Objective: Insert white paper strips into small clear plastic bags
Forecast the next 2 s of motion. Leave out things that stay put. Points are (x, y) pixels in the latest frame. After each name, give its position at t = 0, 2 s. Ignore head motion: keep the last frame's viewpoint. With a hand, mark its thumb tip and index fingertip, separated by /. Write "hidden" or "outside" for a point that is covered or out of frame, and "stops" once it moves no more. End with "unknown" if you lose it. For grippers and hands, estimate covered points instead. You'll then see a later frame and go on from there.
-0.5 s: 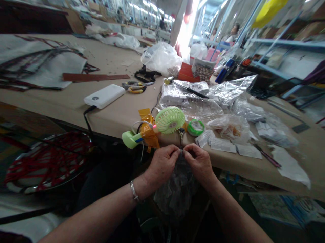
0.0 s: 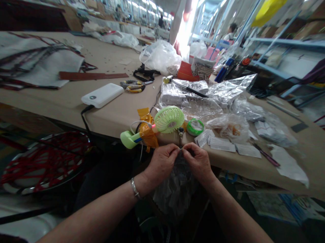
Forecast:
white paper strip in small clear plastic bag: (181, 153) (188, 172)
left hand: (178, 150)/(181, 156) (194, 171)/(189, 172)
right hand: (184, 151)/(183, 153) (195, 188)/(187, 183)

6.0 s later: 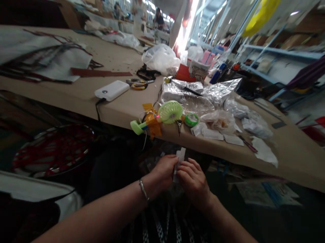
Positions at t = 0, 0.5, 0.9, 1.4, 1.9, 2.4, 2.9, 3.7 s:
white paper strip in small clear plastic bag: (179, 161) (179, 161) (179, 161) (181, 175) (185, 178) (182, 172) (177, 170) (179, 144)
left hand: (182, 158)/(180, 160) (183, 154)/(182, 159) (185, 159)/(184, 160) (190, 166)/(191, 170) (193, 174)/(193, 177) (191, 167)/(190, 173) (186, 162)/(186, 169) (178, 141)/(180, 144)
right hand: (182, 173)/(176, 174) (180, 176)/(175, 178) (182, 177)/(178, 174) (186, 160)/(186, 162) (193, 175)/(186, 168) (189, 166)/(185, 155) (185, 157)/(184, 159) (181, 140)/(181, 143)

